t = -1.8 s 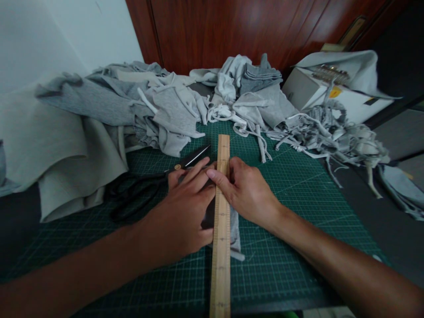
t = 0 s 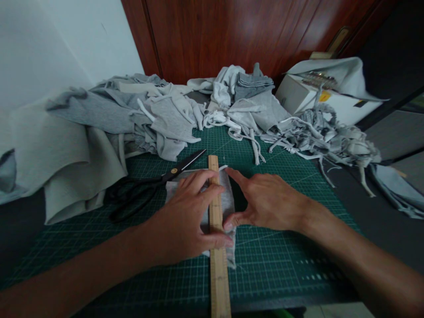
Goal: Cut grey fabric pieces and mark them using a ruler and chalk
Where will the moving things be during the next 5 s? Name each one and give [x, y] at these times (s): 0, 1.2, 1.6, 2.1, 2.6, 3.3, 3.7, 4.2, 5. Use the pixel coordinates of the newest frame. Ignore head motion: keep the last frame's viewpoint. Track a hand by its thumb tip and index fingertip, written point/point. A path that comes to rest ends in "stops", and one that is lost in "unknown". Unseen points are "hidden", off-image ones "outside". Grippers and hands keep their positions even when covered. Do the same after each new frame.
wooden ruler: [217, 234] [206, 232] [211, 230] [212, 228] [219, 231] [225, 232] [224, 232] [226, 234] [227, 235]
left hand: [229, 243]/[225, 202] [217, 215]/[221, 214] [223, 207]/[227, 204] [227, 241]/[231, 181] [230, 260]/[231, 187] [240, 262]/[237, 193] [218, 218]/[224, 220] unknown
right hand: [223, 226]/[226, 172] [227, 239]/[223, 183] [228, 238]/[223, 177] [229, 237]/[223, 169] [229, 239]/[222, 164] [238, 246]/[224, 167] [236, 245]/[224, 167] [234, 242]/[224, 168] [240, 245]/[224, 171]

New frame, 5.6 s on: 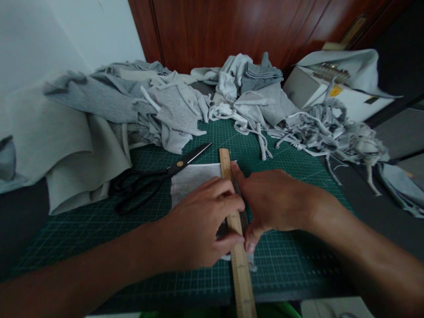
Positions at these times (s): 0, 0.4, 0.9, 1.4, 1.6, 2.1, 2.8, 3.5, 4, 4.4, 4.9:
left hand: [242, 239]/[243, 226] [245, 245]/[239, 185] [245, 256]/[239, 185] [242, 254]/[240, 178] [243, 253]/[240, 179] [246, 254]/[242, 181] [245, 251]/[244, 179] [244, 250]/[242, 178] [243, 249]/[239, 177] stops
right hand: [246, 245]/[228, 166] [247, 244]/[229, 167] [243, 245]/[230, 172] [245, 246]/[232, 167] [246, 248]/[231, 166] [247, 245]/[233, 170] [248, 251]/[233, 171] [246, 245]/[232, 166] [245, 245]/[231, 166] [248, 248]/[233, 165] [247, 245]/[236, 165]

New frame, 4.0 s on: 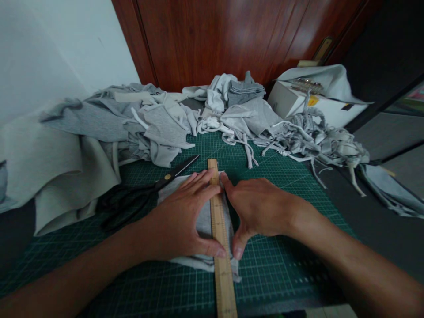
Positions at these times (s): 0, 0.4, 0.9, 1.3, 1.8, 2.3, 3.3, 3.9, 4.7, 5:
wooden ruler: [219, 235] [221, 249] [221, 250] [222, 242] [222, 238] [222, 239] [222, 239] [222, 238] [222, 244] [221, 240]
left hand: [228, 262]/[226, 188] [228, 261]/[226, 187] [227, 260]/[226, 186] [230, 261]/[226, 187] [228, 254]/[222, 191] [227, 254]/[224, 194] [229, 259]/[225, 192] [227, 255]/[226, 201] stops
right hand: [231, 257]/[219, 177] [234, 261]/[221, 176] [234, 257]/[224, 176] [232, 258]/[225, 176] [230, 258]/[225, 175] [231, 254]/[221, 179] [236, 256]/[225, 187] [228, 244]/[221, 181] stops

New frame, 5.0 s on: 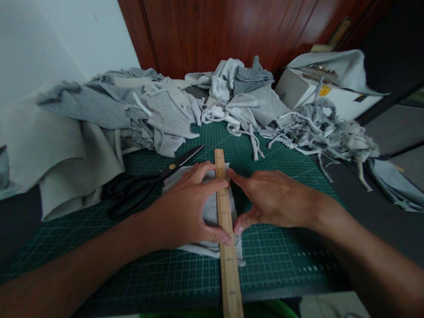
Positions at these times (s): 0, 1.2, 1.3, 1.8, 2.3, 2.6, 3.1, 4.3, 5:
wooden ruler: [226, 230] [226, 232] [226, 232] [227, 233] [228, 234] [228, 234] [228, 236] [229, 235] [229, 238]
right hand: [233, 234]/[228, 171] [234, 232]/[229, 171] [234, 233]/[229, 172] [232, 232]/[229, 170] [233, 233]/[228, 170] [235, 235]/[228, 171] [235, 234]/[229, 176] [232, 207]/[237, 212] [237, 211]/[238, 215]

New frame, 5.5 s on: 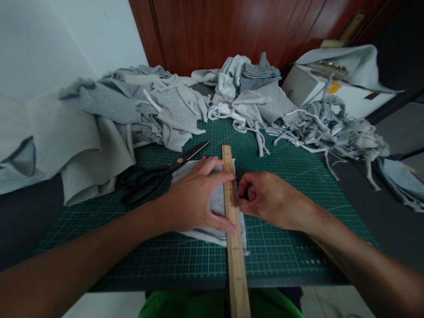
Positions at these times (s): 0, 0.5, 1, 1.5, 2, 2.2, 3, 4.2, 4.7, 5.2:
small white tailor's chalk: hidden hidden hidden hidden hidden [371, 241] [371, 241] hidden [245, 151] [235, 156]
right hand: [241, 204]/[241, 200] [241, 204]/[244, 205] [242, 204]/[245, 205] [242, 203]/[246, 204] [243, 203]/[246, 203] [242, 203]/[246, 203] [241, 203]/[246, 202] [254, 177]/[243, 174] [234, 156]/[241, 151] [233, 157]/[236, 155]

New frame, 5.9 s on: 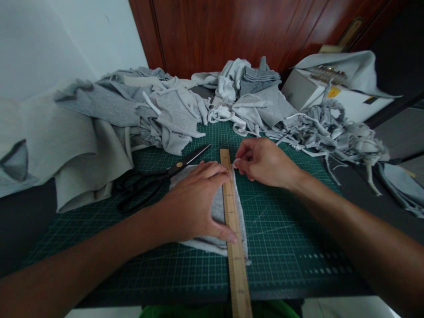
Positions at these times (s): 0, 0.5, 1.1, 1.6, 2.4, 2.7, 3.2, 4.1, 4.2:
small white tailor's chalk: [236, 163] [232, 162] [233, 164] [233, 169] [232, 178] [233, 167] [232, 165] [236, 177] [238, 190]
left hand: [239, 246]/[235, 180] [239, 247]/[233, 181] [239, 246]/[234, 181] [239, 246]/[234, 181] [238, 245]/[232, 188] [238, 245]/[235, 183] [237, 247]/[235, 181] [244, 260]/[235, 182] [244, 264]/[235, 184]
right hand: [235, 165]/[237, 164] [235, 163]/[234, 161] [235, 165]/[234, 162] [234, 170]/[235, 169] [235, 180]/[234, 180] [237, 167]/[236, 167] [236, 165]/[235, 165] [238, 174]/[237, 175] [240, 187]/[241, 190]

